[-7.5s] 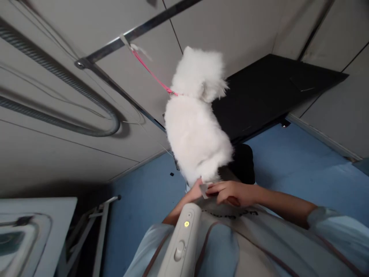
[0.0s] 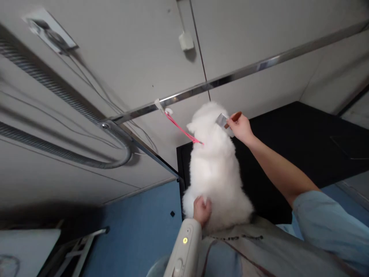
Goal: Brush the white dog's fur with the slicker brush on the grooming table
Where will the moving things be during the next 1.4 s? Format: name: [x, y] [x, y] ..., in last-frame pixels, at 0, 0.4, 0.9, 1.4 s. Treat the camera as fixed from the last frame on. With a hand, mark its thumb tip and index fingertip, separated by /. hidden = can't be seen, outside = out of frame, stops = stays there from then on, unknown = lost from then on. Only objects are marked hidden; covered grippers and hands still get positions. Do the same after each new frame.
slicker brush with wooden handle: [225, 120] [223, 134] [213, 134] [209, 157]
fluffy white dog: [214, 171] [219, 179] [214, 171] [213, 175]
left hand: [207, 196]/[206, 204] [216, 165]/[216, 168] [213, 179]/[214, 184] [210, 179]/[211, 184]
right hand: [222, 126]/[225, 128] [222, 130]/[227, 130] [210, 133]/[216, 133] [210, 141]/[214, 140]

